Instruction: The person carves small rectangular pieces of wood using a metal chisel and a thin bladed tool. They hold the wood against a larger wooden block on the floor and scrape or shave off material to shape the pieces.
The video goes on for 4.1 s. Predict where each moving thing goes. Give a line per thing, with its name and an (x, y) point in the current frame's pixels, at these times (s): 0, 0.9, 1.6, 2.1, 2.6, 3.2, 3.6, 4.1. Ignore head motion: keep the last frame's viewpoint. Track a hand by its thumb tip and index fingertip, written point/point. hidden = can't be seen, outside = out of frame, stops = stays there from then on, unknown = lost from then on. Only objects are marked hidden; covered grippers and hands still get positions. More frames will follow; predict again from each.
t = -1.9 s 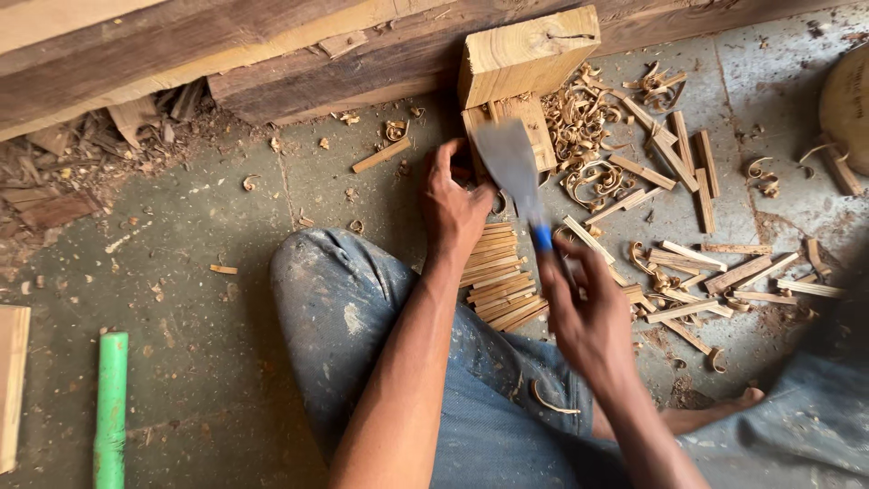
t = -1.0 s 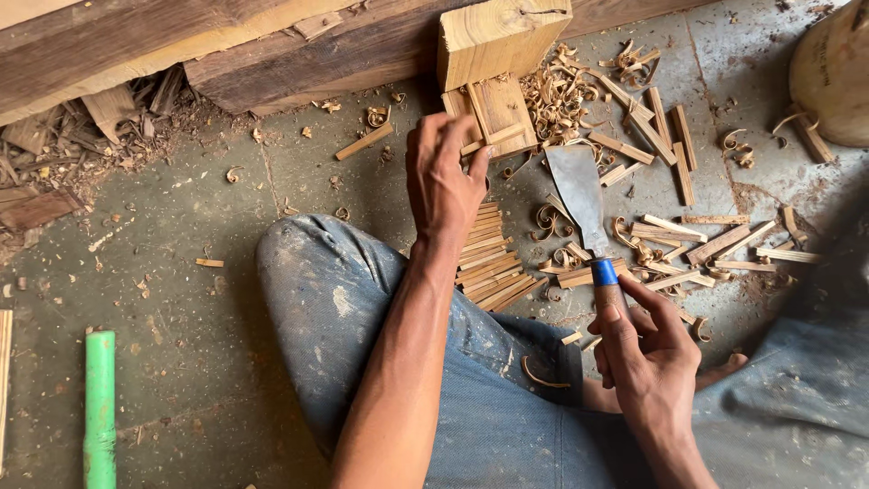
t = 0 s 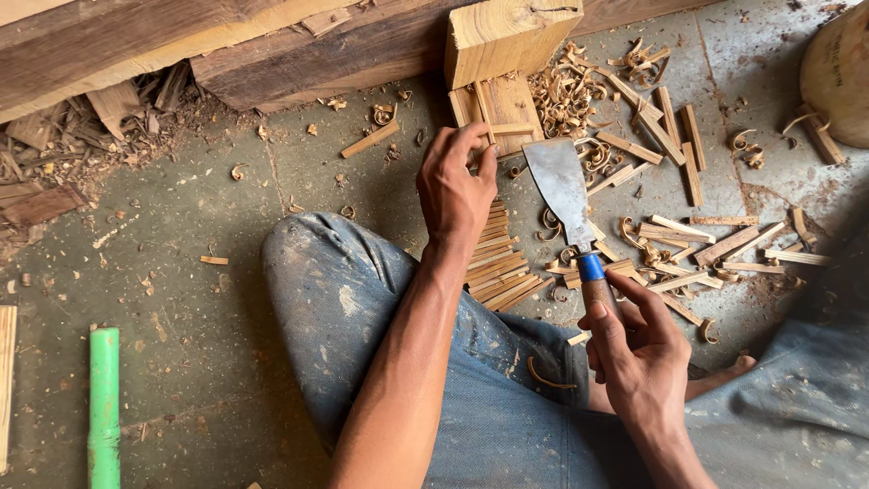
wide chisel with blue collar: (585, 249) (527, 229) (535, 247) (531, 244) (530, 242) (533, 250) (537, 243) (532, 222)
left hand: (487, 149)/(484, 136) (457, 171)/(468, 160) (449, 148)/(471, 144) (444, 150)/(469, 153) (448, 152)/(470, 154) (449, 166)/(468, 153) (450, 173)/(463, 149) (462, 176)/(460, 149)
right hand: (598, 309)/(609, 273) (543, 284)/(548, 248) (562, 302)/(561, 268) (555, 299)/(556, 263) (553, 299)/(557, 263) (552, 311)/(561, 271) (553, 299)/(563, 262) (548, 281)/(556, 250)

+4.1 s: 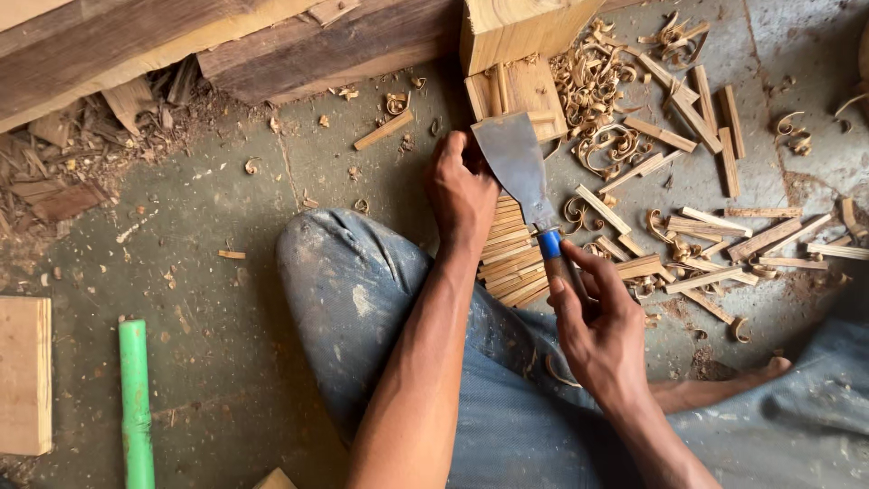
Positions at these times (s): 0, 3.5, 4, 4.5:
wide chisel with blue collar: (543, 225) hidden (411, 148) (586, 225)
thin carved wooden peg: (502, 91) (467, 93) (467, 93) (532, 85)

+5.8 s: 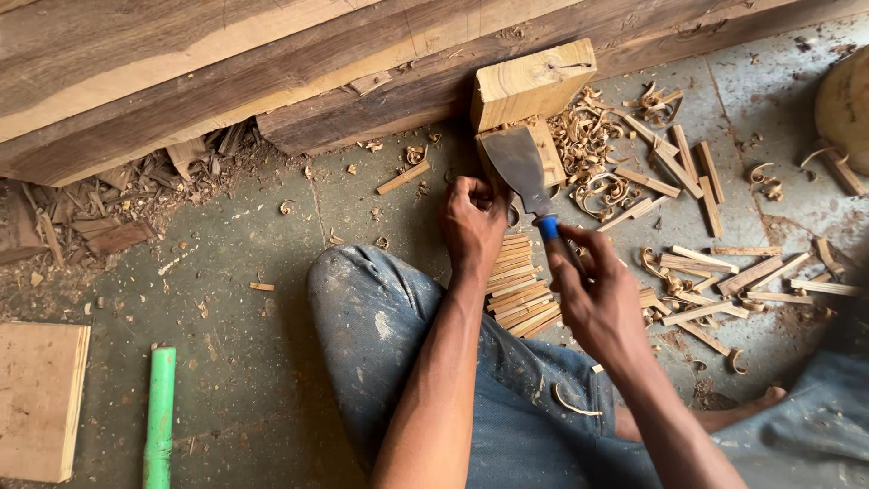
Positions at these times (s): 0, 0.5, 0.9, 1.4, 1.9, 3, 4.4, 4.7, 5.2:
wide chisel with blue collar: (543, 215) (542, 207) (559, 247) (564, 264) (569, 268) (552, 245) (554, 252) (547, 223) (548, 213)
right hand: (558, 258)/(565, 232) (557, 252)/(562, 230) (567, 295)/(573, 267) (567, 317)/(577, 283) (577, 321)/(585, 280) (562, 293)/(570, 269) (563, 295)/(568, 272) (553, 270)/(558, 249) (549, 253)/(559, 228)

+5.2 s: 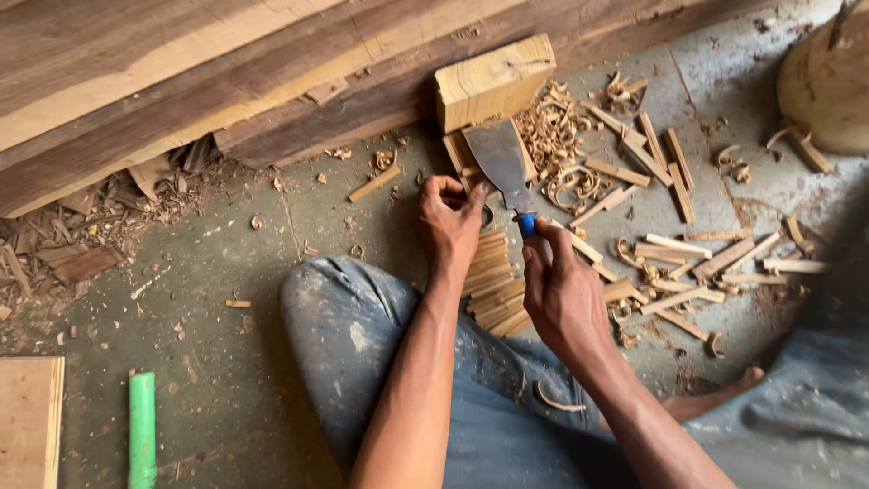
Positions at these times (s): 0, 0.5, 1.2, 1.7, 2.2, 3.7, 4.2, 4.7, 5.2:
wide chisel with blue collar: (523, 212) (585, 258) (689, 289) (652, 283) stops
thin carved wooden peg: (478, 141) (476, 155) (593, 232) (764, 301) (768, 311) (785, 335) (735, 305) (719, 313) (699, 309)
left hand: (486, 185)/(460, 191) (472, 185)/(469, 173) (583, 231)/(585, 230) (742, 285)/(732, 274) (764, 304)/(753, 269) (835, 334)/(832, 320) (728, 276)/(720, 268) (687, 284)/(692, 285) (671, 283)/(674, 285)
right hand: (531, 250)/(540, 224) (601, 306)/(606, 276) (754, 335)/(760, 315) (808, 344)/(762, 332) (792, 343)/(760, 326) (770, 352)/(731, 347) (770, 349)/(732, 323) (770, 350)/(738, 328) (744, 343)/(722, 325)

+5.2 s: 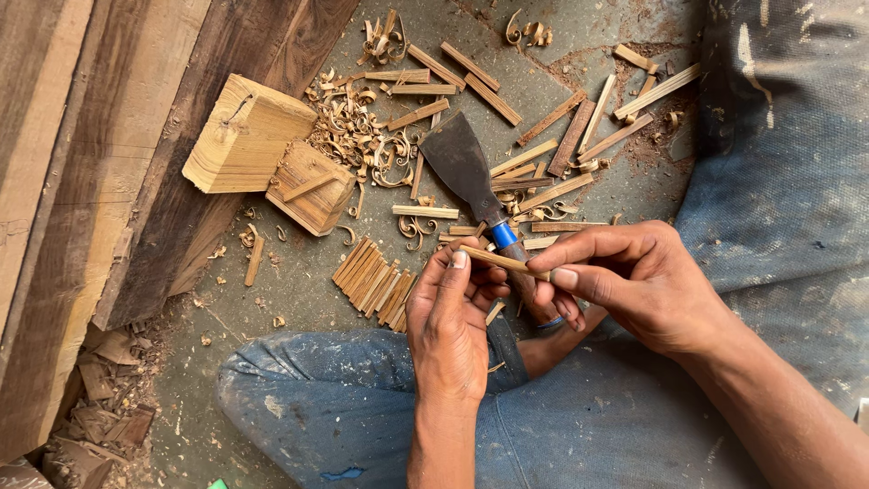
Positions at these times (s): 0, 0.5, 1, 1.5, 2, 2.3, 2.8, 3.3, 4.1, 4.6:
thin carved wooden peg: (504, 262) (498, 263) (494, 259) (506, 261) (508, 283) (518, 278) (518, 286) (515, 273) (551, 240) (532, 249)
flat wooden strip: (310, 186) (310, 186) (310, 186) (310, 186) (310, 186) (310, 186) (310, 186) (310, 186) (310, 186) (316, 159)
left hand: (459, 257)/(475, 245) (457, 258)/(473, 246) (449, 255)/(458, 240) (453, 261)/(464, 242) (455, 278)/(466, 266) (468, 280)/(474, 282) (476, 297)/(488, 284) (492, 318)/(487, 294) (293, 224)/(237, 210) (350, 184)/(283, 159)
right hand: (564, 275)/(538, 263) (557, 275)/(534, 265) (558, 275)/(539, 266) (580, 272)/(564, 259) (576, 286)/(558, 262) (572, 249)/(556, 259) (583, 261)/(560, 258) (581, 217)/(556, 219) (591, 192)/(569, 207) (572, 202)/(552, 216)

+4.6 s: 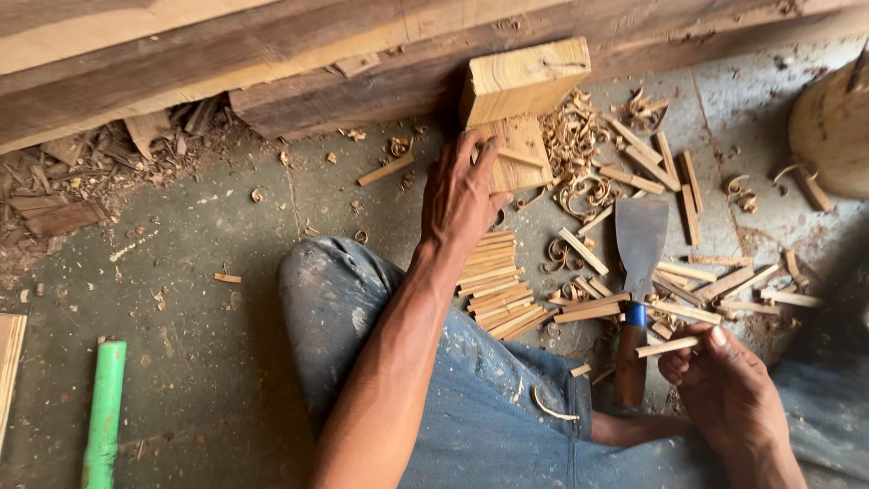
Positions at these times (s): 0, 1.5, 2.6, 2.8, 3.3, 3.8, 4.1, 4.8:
wide chisel with blue collar: (637, 299) (637, 299) (652, 297) (659, 294) (586, 274) (559, 261) (558, 259) (542, 219)
thin carved wooden peg: (669, 346) (493, 154) (487, 142) stops
flat wooden strip: (516, 156) (515, 176) (526, 175) (526, 172) (522, 168) hidden hidden hidden
left hand: (512, 193)/(501, 134) (502, 192)/(485, 142) (524, 186)/(468, 138) (527, 182)/(472, 138) (521, 178)/(473, 144) (493, 191)/(470, 139) (496, 193)/(470, 141) (512, 180)/(468, 145)
right hand: (721, 335)/(690, 334) (525, 169)/(530, 152) (626, 351)/(675, 325) (636, 345)/(671, 328) (591, 346)/(615, 291) (569, 319)/(580, 278) (571, 315)/(585, 273) (555, 272)/(565, 236)

